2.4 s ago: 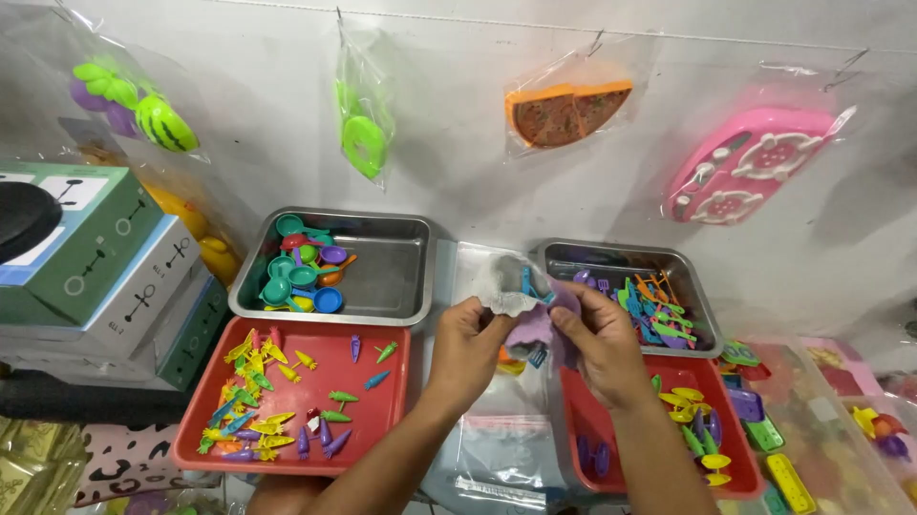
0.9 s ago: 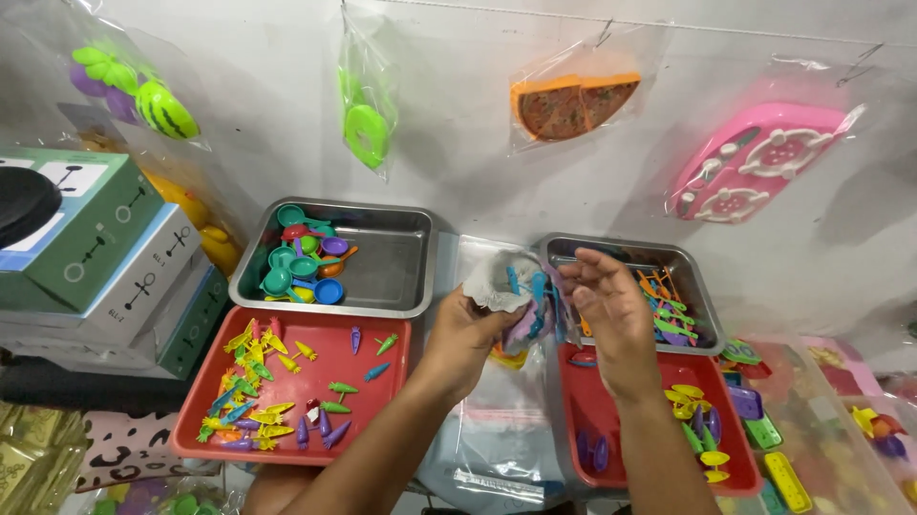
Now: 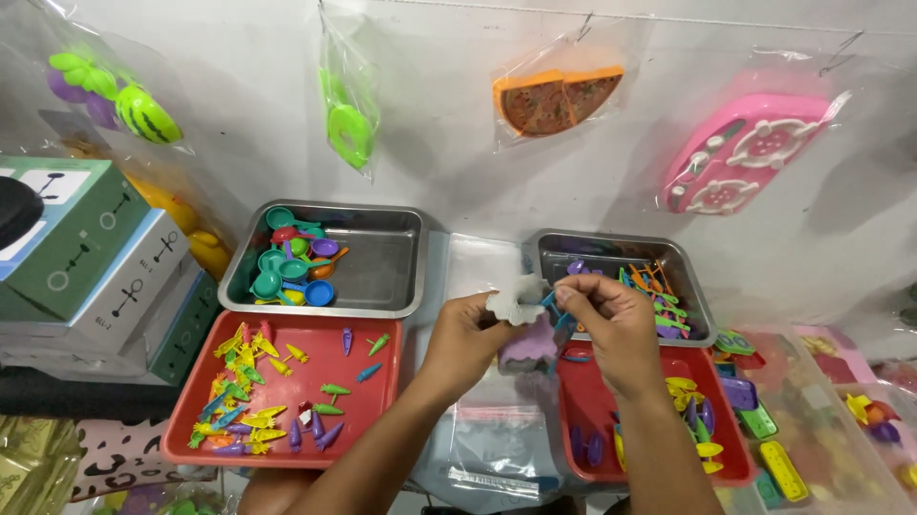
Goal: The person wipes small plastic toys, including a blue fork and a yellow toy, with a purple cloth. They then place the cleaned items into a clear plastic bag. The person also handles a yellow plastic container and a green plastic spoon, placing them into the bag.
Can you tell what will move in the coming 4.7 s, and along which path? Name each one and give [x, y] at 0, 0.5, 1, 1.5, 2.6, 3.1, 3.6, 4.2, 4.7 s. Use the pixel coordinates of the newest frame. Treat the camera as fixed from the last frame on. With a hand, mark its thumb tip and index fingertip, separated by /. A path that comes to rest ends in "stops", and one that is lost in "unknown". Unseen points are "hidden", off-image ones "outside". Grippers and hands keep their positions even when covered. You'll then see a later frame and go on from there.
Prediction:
purple and grey cloth: [523, 318] [519, 313] [507, 317] [512, 314] [485, 317] [499, 315] [482, 321] [497, 341] [484, 330]
bunch of blue toy utensils: [553, 309] [541, 297] [536, 301] [542, 294] [561, 263] [520, 268] [511, 268] [516, 282] [523, 279]
left hand: [523, 331]/[528, 319] [548, 326]/[532, 300] [518, 320]/[514, 321] [515, 304]/[515, 327] [508, 318]/[507, 294] [506, 315]/[505, 294] [493, 294]/[497, 294] [488, 305]/[479, 313] [480, 302]/[474, 324]
right hand: [558, 292]/[556, 287] [558, 289]/[556, 276] [560, 307]/[566, 294] [562, 303]/[565, 291] [580, 283]/[598, 286] [542, 294]/[562, 283] [509, 314]/[504, 317] [527, 328]/[521, 337] [533, 318]/[522, 324]

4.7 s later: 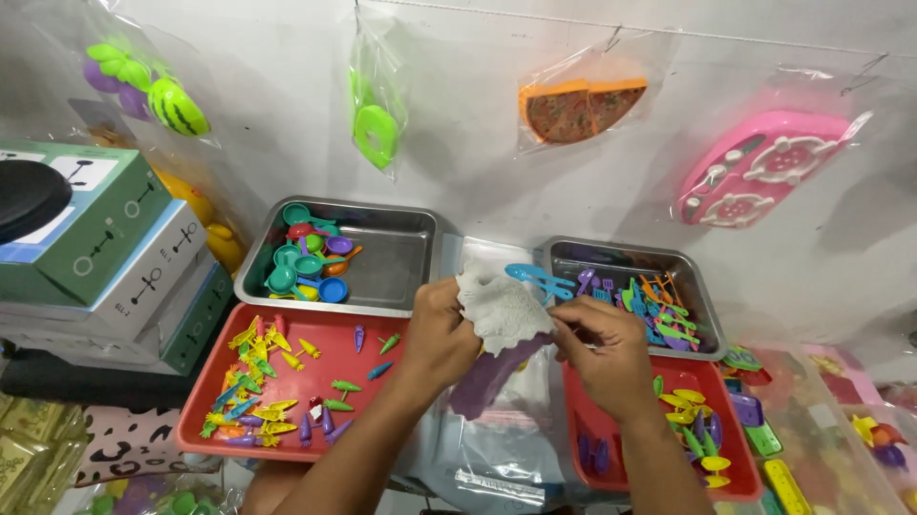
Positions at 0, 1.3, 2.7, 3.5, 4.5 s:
purple and grey cloth: [502, 329] [482, 313] [498, 313] [518, 381] [541, 332]
bunch of blue toy utensils: [540, 280] [560, 279] [555, 321] [541, 347] hidden
left hand: [498, 301]/[491, 323] [493, 319]/[509, 299] [468, 259]/[510, 252] [512, 293]/[552, 317] [535, 332]/[534, 318]
right hand: [549, 320]/[538, 325] [583, 302]/[576, 307] [584, 318]/[589, 319] [553, 331]/[563, 335] [564, 326]/[557, 308]

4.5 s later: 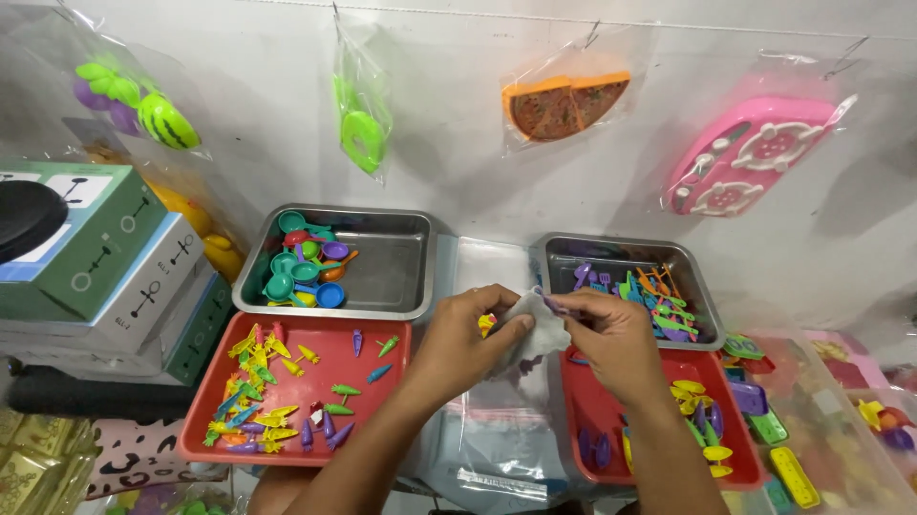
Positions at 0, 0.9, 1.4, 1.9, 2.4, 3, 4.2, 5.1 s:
purple and grey cloth: [533, 329] [536, 345] [513, 332] [499, 311] [442, 296] [454, 281] [583, 367] [577, 332]
bunch of blue toy utensils: hidden hidden [533, 321] [564, 295] [498, 343] [498, 343] [498, 343] hidden
yellow two-piece toy corn: hidden hidden hidden hidden hidden [695, 377] [658, 322] [557, 316]
left hand: [526, 329]/[525, 316] [534, 341]/[546, 332] [495, 286]/[508, 314] [481, 274]/[494, 301] [438, 256]/[434, 262] [462, 274]/[454, 258] [540, 325]/[582, 327] [490, 285]/[548, 286]
right hand: [557, 322]/[549, 305] [565, 320]/[568, 309] [592, 286]/[585, 273] [592, 284]/[587, 285] [569, 312]/[565, 282] [700, 393]/[693, 377] [666, 323]/[684, 315] [628, 334]/[615, 328]

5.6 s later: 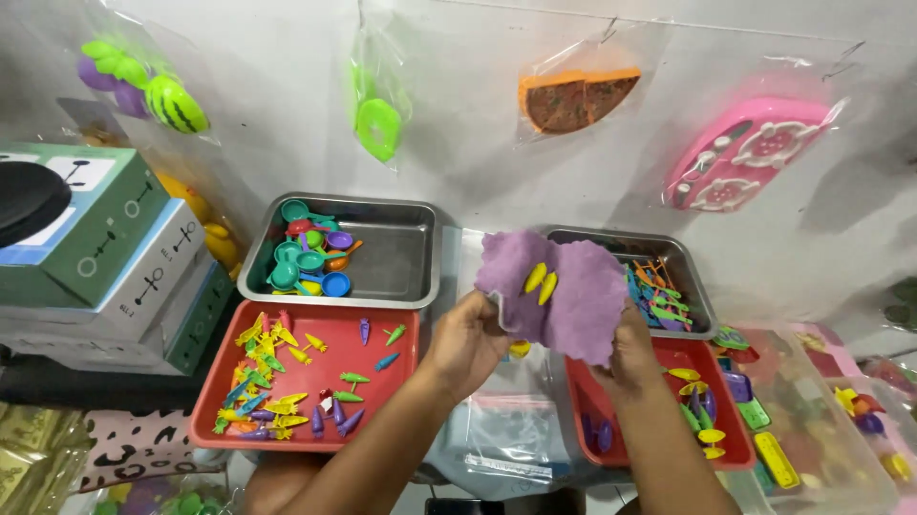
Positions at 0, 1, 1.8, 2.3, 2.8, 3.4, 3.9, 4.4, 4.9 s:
purple and grey cloth: [556, 293] [553, 305] [542, 304] [546, 304] [573, 309] [568, 316] [566, 312] [536, 293] [539, 305]
yellow two-piece toy corn: [542, 282] hidden hidden hidden [558, 296] [558, 297] [556, 292] [554, 287] [557, 302]
left hand: [487, 314]/[508, 301] [537, 299]/[538, 294] [550, 313]/[541, 277] [533, 303]/[537, 290] [558, 316]/[554, 290] [561, 322]/[560, 295] [544, 320]/[555, 294] [536, 317]/[535, 271] [556, 317]/[548, 279]
right hand: [606, 290]/[603, 281] [550, 318]/[556, 316] [556, 316]/[562, 274] [545, 321]/[549, 288] [560, 312]/[561, 282] [571, 316]/[570, 283] [574, 322]/[571, 285] [650, 284]/[656, 260] [559, 316]/[555, 297]

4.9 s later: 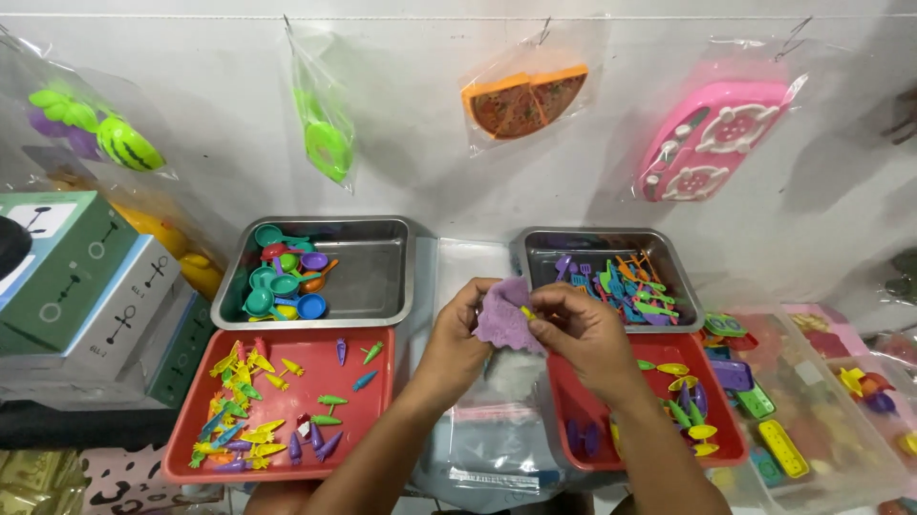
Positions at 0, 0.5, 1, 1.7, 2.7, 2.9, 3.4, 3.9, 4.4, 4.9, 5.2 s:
purple and grey cloth: [507, 318] [510, 321] [499, 325] [502, 299] [504, 304] [502, 308] [494, 314] [487, 317] [474, 296] [410, 273] [439, 286]
yellow two-piece toy corn: [527, 312] [539, 314] [534, 321] [549, 309] [538, 300] [533, 308] [524, 302] [515, 301] [532, 291] [513, 316] [485, 315]
left hand: [525, 328]/[515, 290] [522, 335]/[511, 294] [495, 320]/[502, 300] [484, 318]/[492, 295] [494, 331]/[503, 303] [514, 340]/[511, 309] [512, 321]/[500, 311] [503, 315]/[497, 315] [460, 289]/[475, 275] [366, 263]/[398, 247] [427, 279]/[447, 269]
right hand: [530, 326]/[526, 307] [529, 321]/[539, 279] [532, 325]/[532, 297] [564, 310]/[571, 292] [536, 321]/[540, 306] [547, 314]/[540, 312] [529, 319]/[525, 293] [523, 323]/[517, 291] [547, 294]/[542, 283] [522, 323]/[521, 314] [499, 324]/[515, 249]

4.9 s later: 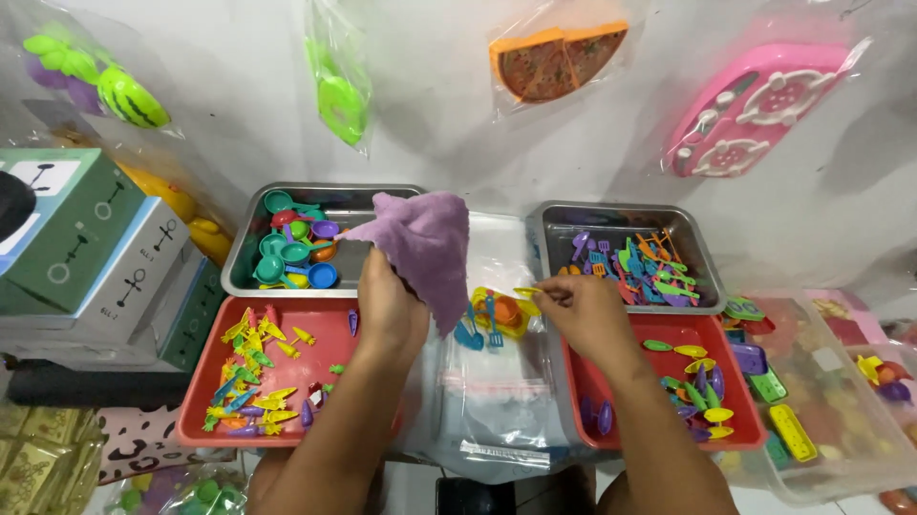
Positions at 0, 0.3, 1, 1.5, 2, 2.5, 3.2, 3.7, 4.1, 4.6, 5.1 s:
purple and grey cloth: [426, 246] [456, 260] [568, 266] [620, 273] [609, 276] [559, 292] [531, 298] [531, 327] [529, 321] [549, 316] [561, 341]
yellow two-piece toy corn: [527, 293] [499, 291] stops
left hand: [381, 233]/[413, 218] [445, 252]/[465, 243] [423, 274]/[434, 263] [289, 245]/[290, 246] [422, 283]/[442, 280] [520, 317]/[534, 314] [496, 315]/[487, 337] [494, 315]/[481, 347] [496, 312]/[495, 329] [506, 304]/[506, 325] [517, 345]/[515, 373]
right hand: [538, 301]/[537, 292] [517, 302]/[536, 224] [582, 260]/[579, 243] [644, 255]/[646, 239] [648, 233]/[631, 241] [572, 319]/[574, 264] [538, 306]/[525, 268] [526, 305]/[524, 294] [531, 317]/[534, 284] [539, 306]/[536, 292] [552, 313]/[544, 291]

